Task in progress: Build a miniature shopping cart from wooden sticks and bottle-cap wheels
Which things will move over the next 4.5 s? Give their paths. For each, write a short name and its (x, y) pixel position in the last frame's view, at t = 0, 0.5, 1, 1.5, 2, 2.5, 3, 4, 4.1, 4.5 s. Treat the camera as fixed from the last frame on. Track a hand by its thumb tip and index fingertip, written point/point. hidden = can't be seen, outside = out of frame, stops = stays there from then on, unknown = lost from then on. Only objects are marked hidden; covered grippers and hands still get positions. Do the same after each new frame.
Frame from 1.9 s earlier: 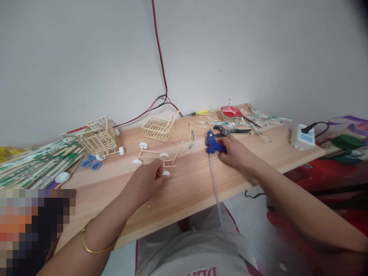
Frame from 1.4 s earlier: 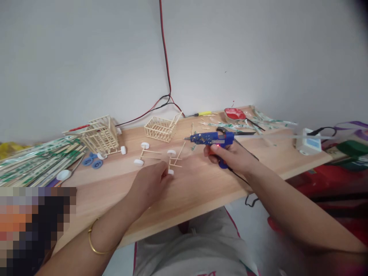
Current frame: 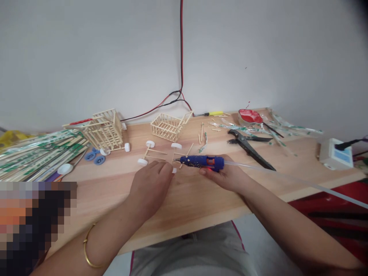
blue hot glue gun: (204, 162) (206, 159) (207, 160) (205, 161) (203, 165) (202, 166) (201, 168) (232, 144) (232, 145) (239, 144)
white-wheeled axle with two short sticks: (175, 157) (174, 155) (176, 158) (176, 158) (175, 156) (175, 156) (174, 156) (163, 143) (164, 144) (160, 138)
clear and green plastic wrapper scrap: (204, 143) (204, 143) (204, 143) (204, 143) (204, 143) (204, 143) (204, 143) (204, 143) (204, 143) (188, 146)
left hand: (168, 172)/(167, 176) (166, 171)/(167, 176) (168, 174)/(170, 179) (165, 176)/(170, 179) (167, 174)/(170, 176) (165, 175)/(172, 174) (169, 171)/(169, 176) (165, 158)/(158, 154) (165, 159)/(159, 155) (161, 155)/(155, 151)
right hand: (198, 170)/(200, 171) (200, 167)/(199, 168) (200, 168)/(203, 169) (199, 168)/(206, 171) (198, 174)/(205, 175) (197, 174)/(204, 175) (197, 176)/(200, 176) (234, 152)/(235, 146) (234, 154)/(235, 146) (197, 150)/(187, 145)

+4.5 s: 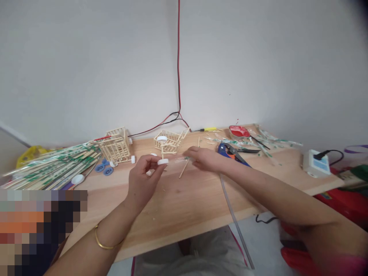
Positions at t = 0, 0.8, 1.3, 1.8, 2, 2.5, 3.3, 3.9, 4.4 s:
white-wheeled axle with two short sticks: (163, 150) (169, 156) (175, 160) (176, 161) (174, 166) (173, 175) (172, 176) (172, 166) (177, 167)
clear and green plastic wrapper scrap: (187, 158) (206, 141) stops
left hand: (164, 164)/(159, 161) (168, 170)/(164, 159) (174, 174)/(173, 165) (178, 178)/(171, 162) (168, 163)/(171, 164) (171, 167)/(171, 166) (173, 168)/(169, 165) (171, 167)/(166, 160) (174, 168)/(172, 165)
right hand: (194, 161)/(186, 157) (185, 161)/(185, 157) (181, 164)/(183, 165) (182, 164)/(184, 166) (181, 168)/(184, 169) (179, 176)/(182, 177) (177, 177)/(178, 171) (177, 176)/(179, 171) (183, 174)/(183, 171)

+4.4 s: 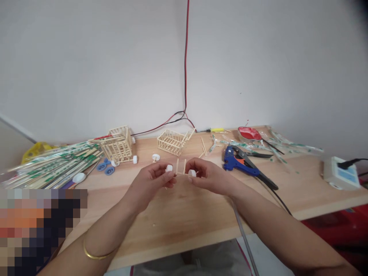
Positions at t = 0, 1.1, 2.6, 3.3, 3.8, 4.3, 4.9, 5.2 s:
white-wheeled axle with two short sticks: (181, 171) (183, 169) (184, 184) (181, 181) (189, 172) (183, 183) stops
white-wheeled axle with two long sticks: (156, 159) (156, 159) (156, 159) (159, 163) (167, 164) (175, 171) stops
left hand: (177, 172)/(175, 169) (178, 178)/(176, 170) (178, 180)/(180, 184) (163, 173)/(164, 174) (163, 169)/(167, 168) (169, 175)/(175, 176) (170, 178)/(174, 178) (169, 181)/(173, 180)
right hand: (187, 178)/(186, 175) (187, 175)/(186, 170) (183, 177)/(183, 177) (183, 176)/(184, 178) (191, 168)/(191, 171) (185, 178)/(185, 180) stops

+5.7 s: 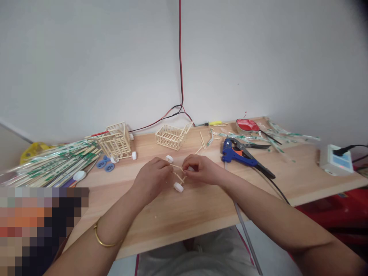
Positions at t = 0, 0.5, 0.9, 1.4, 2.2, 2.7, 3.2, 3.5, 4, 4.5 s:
white-wheeled axle with two long sticks: (171, 166) (171, 166) (171, 166) (170, 167) (169, 167) (169, 168) (169, 168) (169, 168) (169, 168) (161, 162)
left hand: (169, 176)/(173, 174) (168, 177)/(173, 175) (169, 177)/(174, 175) (167, 175)/(169, 166) (162, 172)/(164, 173) (161, 172)/(164, 174) (162, 173)/(164, 172) (163, 173)/(164, 173) (163, 173)/(164, 173) (153, 166)/(156, 167)

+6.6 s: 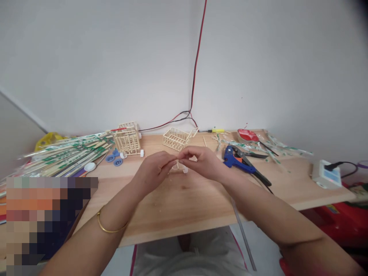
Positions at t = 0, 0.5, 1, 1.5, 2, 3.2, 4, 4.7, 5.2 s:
blue hot glue gun: (236, 159) (236, 159) (236, 159) (233, 158) hidden (193, 165) (195, 162) (193, 168) (193, 169)
short wooden stick: (178, 159) (154, 146) (166, 151) (178, 160) (177, 160) (168, 153) (165, 151) (162, 149) (162, 150)
left hand: (175, 161)/(179, 162) (156, 149)/(151, 146) (165, 151)/(166, 156) (180, 163)/(178, 164) (178, 161)/(178, 164) (166, 155)/(168, 157) (167, 154)/(165, 153) (168, 152)/(162, 153) (168, 152)/(167, 152)
right hand: (181, 160)/(179, 161) (189, 172)/(185, 166) (209, 163)/(209, 159) (238, 167)/(236, 158) unknown

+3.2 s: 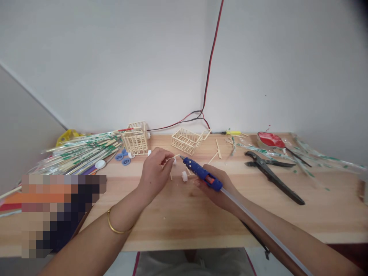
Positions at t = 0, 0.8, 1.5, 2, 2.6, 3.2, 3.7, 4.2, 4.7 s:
blue hot glue gun: (202, 173) (204, 170) (201, 177) (202, 178) (204, 176) (202, 178) (201, 179) (204, 168) (250, 167)
short wooden stick: (175, 156) (172, 154) (169, 152) (168, 153) (169, 150) (169, 152) (172, 154) (168, 151) (168, 153)
left hand: (173, 158)/(175, 160) (174, 157)/(172, 156) (174, 156)/(168, 156) (175, 156)/(174, 155) stops
right hand: (195, 181)/(203, 183) (196, 175)/(207, 180) (193, 184)/(201, 186) (193, 185)/(200, 186) (194, 184)/(203, 186) (192, 185)/(201, 187) (192, 186)/(199, 187) (199, 175)/(209, 174) (254, 175)/(252, 165)

